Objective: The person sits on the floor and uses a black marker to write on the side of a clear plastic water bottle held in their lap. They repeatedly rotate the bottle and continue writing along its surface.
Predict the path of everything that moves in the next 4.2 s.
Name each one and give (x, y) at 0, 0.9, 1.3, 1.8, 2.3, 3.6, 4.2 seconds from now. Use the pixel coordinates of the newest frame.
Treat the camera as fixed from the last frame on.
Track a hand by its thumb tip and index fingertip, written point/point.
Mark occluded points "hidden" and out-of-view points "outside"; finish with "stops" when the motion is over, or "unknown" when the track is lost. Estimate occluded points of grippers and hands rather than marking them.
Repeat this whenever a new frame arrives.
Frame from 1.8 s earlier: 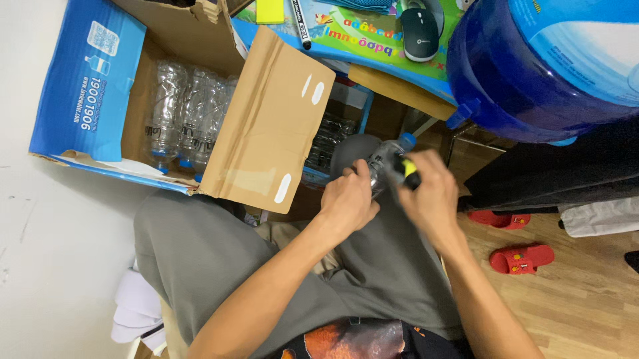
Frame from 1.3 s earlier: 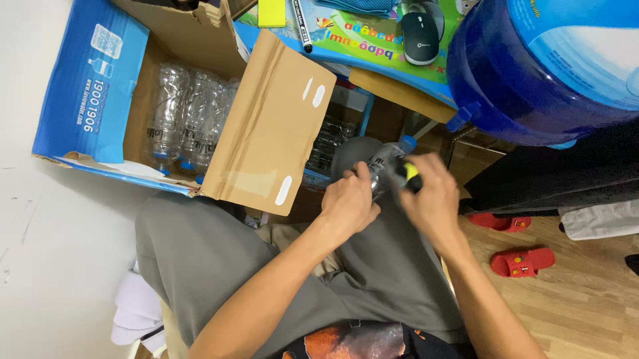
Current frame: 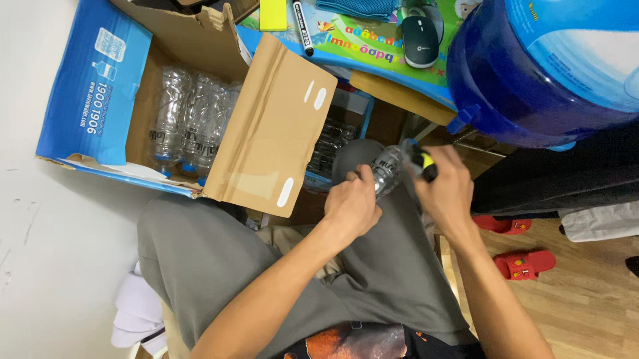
black and yellow marker with grey cloth: (424, 165) (417, 178) (405, 187) (406, 187) (408, 185) (404, 190) (425, 171)
right hand: (412, 171)/(419, 151) (397, 181)/(409, 164) (388, 193)/(396, 174) (385, 191)/(397, 175) (390, 192)/(399, 171) (390, 196)/(396, 179) (410, 177)/(419, 161)

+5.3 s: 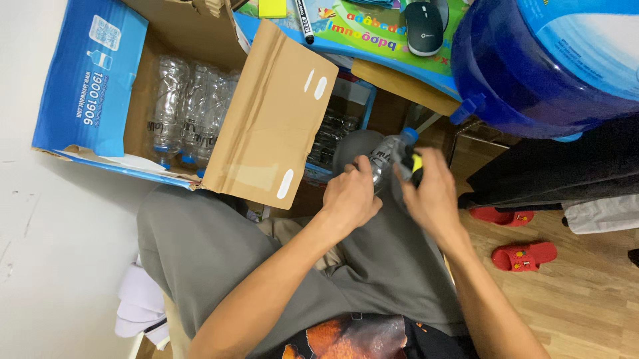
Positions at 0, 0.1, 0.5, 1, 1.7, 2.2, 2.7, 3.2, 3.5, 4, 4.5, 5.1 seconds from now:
black and yellow marker with grey cloth: (413, 167) (403, 182) (413, 168) (414, 166) (417, 167) (419, 164) (424, 160) (418, 153) (393, 179) (392, 184) (401, 175) (416, 159)
right hand: (397, 170)/(410, 155) (387, 188)/(399, 168) (409, 182)/(411, 155) (411, 182)/(413, 151) (415, 184)/(413, 153) (417, 180)/(415, 149) (422, 175)/(421, 146) (415, 170)/(414, 139) (397, 195)/(392, 162) (387, 193)/(388, 166) (397, 191)/(394, 161) (416, 175)/(411, 145)

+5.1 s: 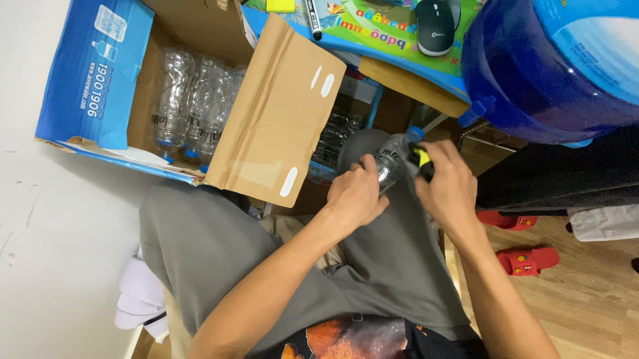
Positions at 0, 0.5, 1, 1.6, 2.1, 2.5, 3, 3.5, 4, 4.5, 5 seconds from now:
clear plastic bottle with blue cap: (390, 160) (391, 157) (382, 152) (386, 143) stops
black and yellow marker with grey cloth: (421, 162) (415, 162) (415, 143) (418, 142) (405, 158) (409, 158) (415, 164) (408, 178) (416, 162) (402, 172) (403, 168)
left hand: (381, 197)/(365, 163) (381, 194)/(366, 159) (380, 185)/(357, 150) (378, 178)/(361, 138) (378, 180)/(357, 138) (372, 181)/(357, 142) (368, 181)/(358, 145) stops
right hand: (421, 178)/(417, 147) (413, 181)/(411, 149) (414, 159)/(413, 130) (410, 154)/(415, 126) (402, 172)/(402, 145) (404, 173)/(403, 145) (410, 172)/(406, 144) (414, 186)/(396, 165) (420, 172)/(404, 148) (407, 181)/(388, 162) (407, 177)/(388, 155)

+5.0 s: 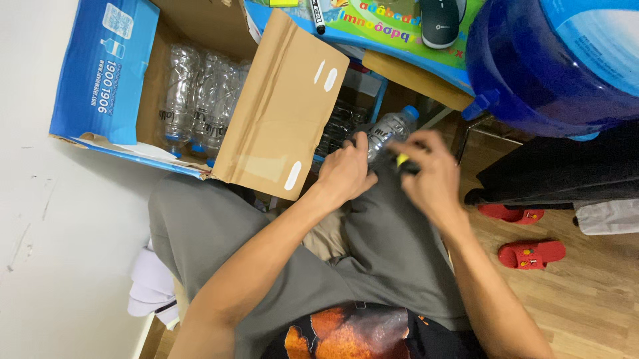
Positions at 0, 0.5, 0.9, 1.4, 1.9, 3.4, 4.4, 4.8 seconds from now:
black and yellow marker with grey cloth: (404, 162) (433, 137) (425, 145) (401, 159) (402, 156) (416, 144) (408, 152) (407, 156)
right hand: (409, 170)/(389, 149) (415, 140)/(425, 120) (416, 154)/(418, 133) (396, 171)/(395, 149) (394, 167)/(396, 145) (396, 148)/(410, 142) (394, 159)/(401, 147) (393, 163)/(401, 148)

